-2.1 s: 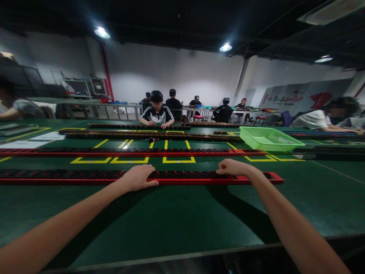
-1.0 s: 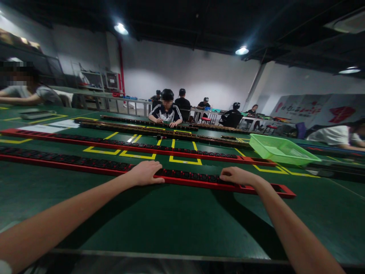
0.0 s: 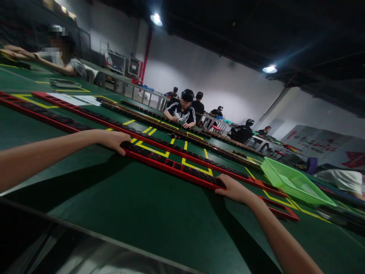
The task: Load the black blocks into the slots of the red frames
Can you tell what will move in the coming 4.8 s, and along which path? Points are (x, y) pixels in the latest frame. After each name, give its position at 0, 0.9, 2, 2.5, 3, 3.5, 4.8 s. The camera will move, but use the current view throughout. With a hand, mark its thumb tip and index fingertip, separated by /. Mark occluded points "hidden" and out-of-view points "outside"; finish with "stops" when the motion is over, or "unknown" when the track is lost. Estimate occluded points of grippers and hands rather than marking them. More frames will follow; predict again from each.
long red slotted frame: (151, 158) (155, 153) (155, 153) (155, 153) (154, 153) (166, 152) (164, 147)
long red slotted frame: (160, 144) (163, 145) (154, 165) (149, 178) (157, 180) stops
left hand: (124, 153)/(131, 143) (140, 142)/(144, 135) (104, 154)/(115, 143) (107, 158)/(114, 153) (128, 147)/(126, 141) (147, 141)/(144, 137) (150, 145)/(155, 136)
right hand: (216, 191)/(215, 181) (209, 170)/(207, 161) (226, 208)/(223, 192) (217, 205)/(215, 194) (198, 176)/(198, 170) (210, 171)/(209, 169) (201, 159)/(201, 159)

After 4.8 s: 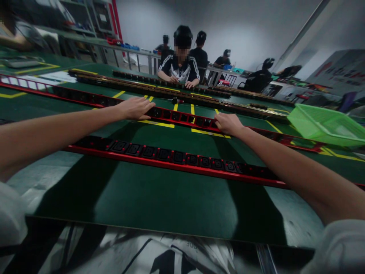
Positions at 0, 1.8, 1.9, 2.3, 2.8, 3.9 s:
long red slotted frame: (168, 116) (177, 106) (178, 106) (174, 127) (177, 122) (172, 131)
left hand: (151, 118)/(155, 106) (159, 110)/(156, 98) (155, 113)/(153, 100) (137, 131)/(140, 118) (145, 124)/(146, 113) (145, 127)/(142, 126)

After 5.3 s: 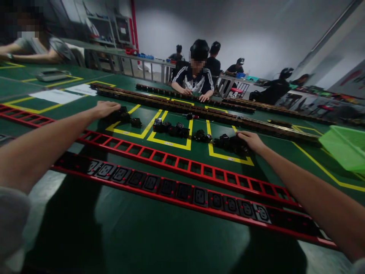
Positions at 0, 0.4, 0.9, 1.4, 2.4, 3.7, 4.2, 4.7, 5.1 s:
long red slotted frame: (168, 161) (168, 161) (168, 161) (168, 161) (186, 169) (198, 175) hidden hidden hidden
long red slotted frame: (163, 188) (163, 188) (163, 188) (163, 188) (163, 188) (163, 188) (185, 184) (185, 182) (187, 177)
pile of black blocks: (178, 131) (181, 136) (191, 140) (176, 138) (186, 139) stops
left hand: (121, 105)/(122, 107) (164, 123)/(166, 121) (184, 138)/(183, 133) (178, 164)/(181, 148) (175, 168)/(173, 161) (184, 168)/(180, 158) (191, 211)/(191, 189) (191, 206)/(190, 184) (187, 198)/(187, 177)
right hand: (237, 134)/(234, 133) (196, 130)/(192, 128) (192, 131)/(191, 130) (203, 153)/(202, 146) (231, 181)/(228, 179) (234, 169)/(231, 168) (208, 210)/(206, 193) (214, 215)/(212, 192) (230, 208)/(226, 188)

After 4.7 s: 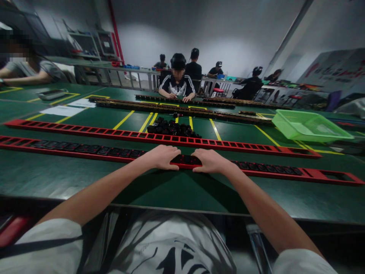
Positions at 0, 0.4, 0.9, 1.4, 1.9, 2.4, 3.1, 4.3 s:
long red slotted frame: (176, 161) (178, 158) (178, 158) (175, 158) (185, 156) (199, 156) (210, 159) (209, 158)
left hand: (178, 168)/(177, 157) (176, 165)/(176, 153) (177, 164)/(176, 154) (172, 163)/(175, 152) (167, 159)/(167, 149) (165, 157)/(164, 149) (138, 145)/(137, 148) (135, 148)/(139, 146)
right hand: (194, 171)/(192, 159) (204, 167)/(201, 156) (190, 167)/(189, 154) (212, 169)/(209, 157) (215, 166)/(212, 153) (200, 163)/(198, 150) (201, 160)/(200, 152) (191, 158)/(193, 148)

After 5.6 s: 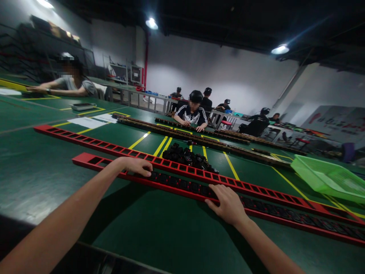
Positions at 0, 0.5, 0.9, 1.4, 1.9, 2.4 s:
left hand: (150, 177)/(151, 174) (150, 177)/(151, 175) (159, 178)/(157, 177) (158, 179)/(158, 177) (157, 179)/(158, 176) (155, 176)/(158, 176)

